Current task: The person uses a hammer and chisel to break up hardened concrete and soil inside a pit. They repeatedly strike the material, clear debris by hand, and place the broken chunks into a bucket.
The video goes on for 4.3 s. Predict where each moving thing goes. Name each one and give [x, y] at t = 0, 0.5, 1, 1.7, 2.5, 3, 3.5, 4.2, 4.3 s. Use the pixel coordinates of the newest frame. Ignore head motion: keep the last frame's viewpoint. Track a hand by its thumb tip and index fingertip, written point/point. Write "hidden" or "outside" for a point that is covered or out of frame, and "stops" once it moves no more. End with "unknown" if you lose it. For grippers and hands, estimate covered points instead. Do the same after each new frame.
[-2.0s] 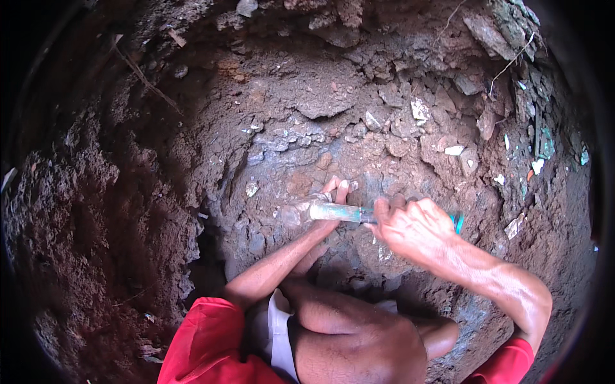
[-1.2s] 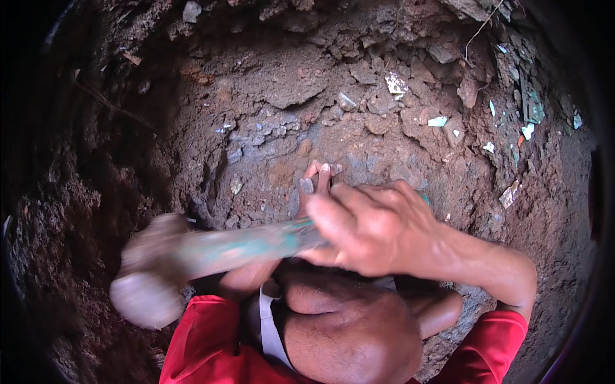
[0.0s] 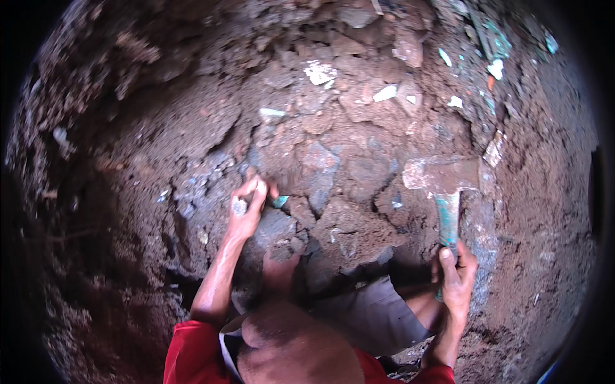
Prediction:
hammer with teal handle: [448, 221] [444, 222] [420, 230] [420, 223] [553, 197] hidden hidden hidden hidden
steel chisel: [239, 205] [171, 213] [206, 238] [246, 250] hidden hidden hidden hidden hidden
left hand: [264, 181]/[273, 197] [183, 187]/[200, 206] [217, 215]/[218, 229] [271, 242]/[274, 254] unknown
right hand: [443, 248]/[441, 259] [448, 243]/[429, 257] [421, 248]/[416, 259] [414, 252]/[417, 257] [526, 273]/[522, 258] unknown

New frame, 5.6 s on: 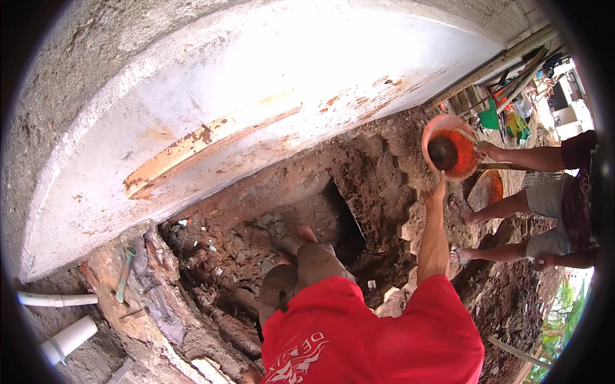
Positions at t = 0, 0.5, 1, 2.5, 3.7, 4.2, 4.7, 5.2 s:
orange bucket with yellow handle: [449, 149] [422, 217] [325, 215] [294, 256] stops
large brown soil clod: hidden hidden hidden [266, 243] [296, 255] stops
angular grey concrete chunk: hidden hidden hidden hidden [263, 268] [263, 268] [267, 271] [277, 272]
brown rubble chunk: hidden hidden hidden hidden hidden hidden [253, 228] [303, 260]
left hand: [247, 357]/[239, 362] [257, 320]/[256, 318] [286, 264]/[285, 261] [256, 254]/[257, 259] [295, 259]/[294, 263] [262, 269]/[269, 275] [268, 274]/[266, 279] [280, 277]/[271, 274]
right hand: [440, 173]/[437, 180] [446, 195]/[434, 197] [359, 214]/[359, 228] [255, 240]/[267, 226] [291, 256]/[292, 239] [244, 235]/[249, 221] [251, 238]/[256, 228] [293, 258]/[287, 250]

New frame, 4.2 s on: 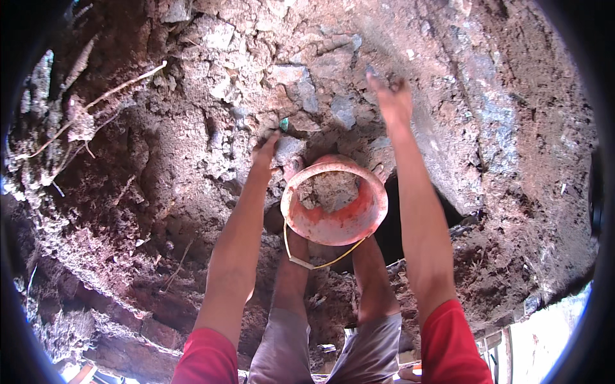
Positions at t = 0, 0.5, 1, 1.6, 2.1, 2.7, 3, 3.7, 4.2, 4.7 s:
angular grey concrete chunk: [288, 148] [277, 148] [302, 215] [320, 199] [320, 199] [320, 199] [320, 199] [320, 199] [320, 199] hidden
brown rubble chunk: hidden [376, 93] [335, 226] [336, 225] [336, 225] [336, 225] [336, 225] [336, 225] [336, 225] hidden
small brown rubble lump: hidden hidden hidden [331, 56] [328, 61] [297, 187] hidden hidden hidden hidden
small grey-brown rubble lump: hidden hidden hidden [392, 98] [380, 92] [354, 197] hidden hidden hidden hidden
handful of grey rubble pieces: hidden hidden hidden hidden hidden [369, 111] [358, 109] [360, 110] [361, 107] [343, 208]
left hand: [277, 133]/[264, 143] [268, 146]/[254, 143] [289, 218]/[287, 198] [330, 82]/[316, 46] [332, 84]/[311, 58] [314, 185]/[307, 176] [353, 122]/[320, 112] [338, 117]/[313, 104] [335, 125]/[318, 112] [326, 239]/[318, 216]
right hand: [364, 78]/[395, 84] [363, 101]/[386, 106] [342, 226]/[356, 205] [373, 101]/[401, 107] [368, 98]/[391, 93] [380, 171]/[391, 156] [386, 111]/[405, 116] [388, 102]/[385, 100] [387, 111]/[378, 95] [355, 256]/[367, 220]

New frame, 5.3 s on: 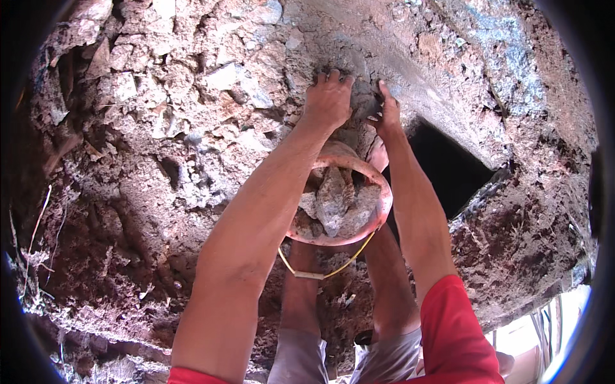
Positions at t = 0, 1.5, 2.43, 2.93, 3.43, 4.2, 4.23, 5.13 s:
rounded grey-brown chunk: hidden [260, 141] [236, 166] [310, 187] [299, 192] stops
dark brown rubble piece: hidden [373, 76] [387, 153] [325, 253] [321, 234] [322, 240] [321, 240] [305, 233]
left hand: [347, 111]/[346, 79] [272, 159]/[246, 134] [254, 175]/[225, 156] [312, 214]/[293, 172] [304, 179]/[300, 167] [285, 235]/[288, 234] [284, 235]/[288, 234] [277, 249]/[285, 245]
right hand: [377, 84]/[375, 92] [362, 90]/[373, 68] [375, 170]/[375, 146] [350, 274]/[339, 255] [331, 256]/[320, 246] [339, 261]/[336, 255] [338, 261]/[334, 255] [321, 254]/[317, 246]

